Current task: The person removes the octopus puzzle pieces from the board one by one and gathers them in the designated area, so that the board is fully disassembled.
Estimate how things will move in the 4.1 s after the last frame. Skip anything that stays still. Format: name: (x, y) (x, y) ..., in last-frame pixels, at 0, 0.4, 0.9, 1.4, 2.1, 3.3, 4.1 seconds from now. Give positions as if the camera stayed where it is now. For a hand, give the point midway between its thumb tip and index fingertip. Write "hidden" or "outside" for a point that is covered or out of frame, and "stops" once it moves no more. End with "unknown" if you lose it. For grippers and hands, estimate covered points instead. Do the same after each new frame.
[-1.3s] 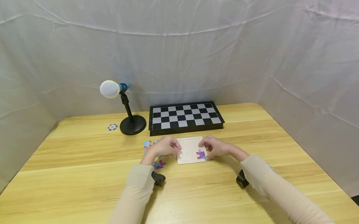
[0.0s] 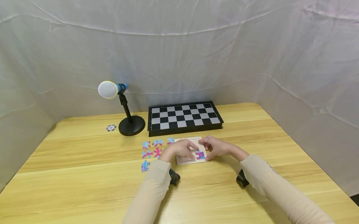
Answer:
purple and blue puzzle piece: (200, 155) (200, 155) (200, 155) (200, 155) (200, 154) (179, 155) (172, 160)
left hand: (198, 154) (198, 152) (198, 151) (199, 150) (198, 149) (178, 150) (171, 155)

